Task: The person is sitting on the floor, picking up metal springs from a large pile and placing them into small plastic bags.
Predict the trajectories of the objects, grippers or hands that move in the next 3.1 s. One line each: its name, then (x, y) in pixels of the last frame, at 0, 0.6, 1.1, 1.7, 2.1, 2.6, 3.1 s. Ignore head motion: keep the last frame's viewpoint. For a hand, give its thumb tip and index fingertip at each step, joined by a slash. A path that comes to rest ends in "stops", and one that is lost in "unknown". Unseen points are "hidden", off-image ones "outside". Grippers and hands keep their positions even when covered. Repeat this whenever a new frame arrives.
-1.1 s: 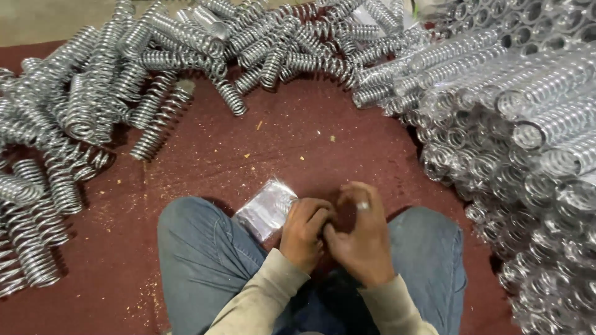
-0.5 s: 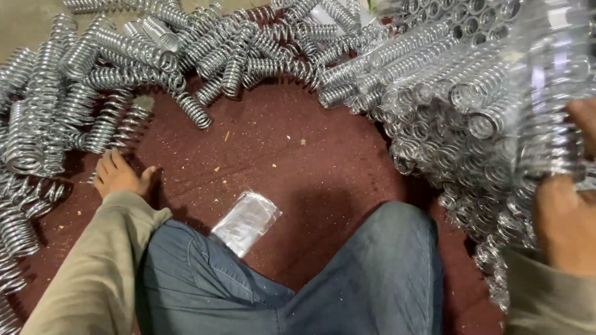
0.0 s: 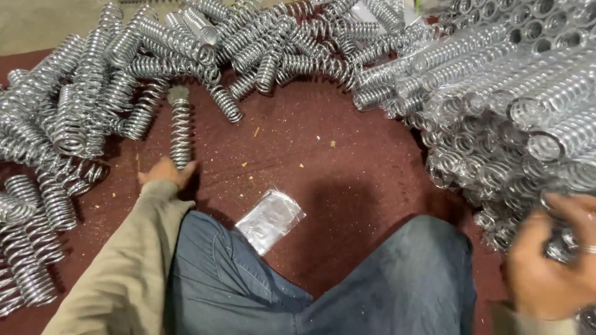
silver metal coil spring: (181, 136) (330, 224) (319, 222) (319, 222) (319, 222) (325, 210) (324, 207)
clear plastic bag: (269, 221) (275, 210) (266, 212) (343, 318) (311, 287) (322, 204) (330, 196)
left hand: (197, 163)/(181, 171) (269, 210)/(254, 195) (244, 200)/(263, 191) (328, 274)/(333, 272) (313, 205)/(314, 213) (303, 211)/(301, 217) (325, 235)/(317, 207)
right hand: (547, 213)/(548, 197) (300, 219)/(310, 210) (293, 229)/(325, 182) (359, 243)/(362, 254) (344, 204)/(345, 202) (333, 214)/(334, 198) (323, 239)/(322, 224)

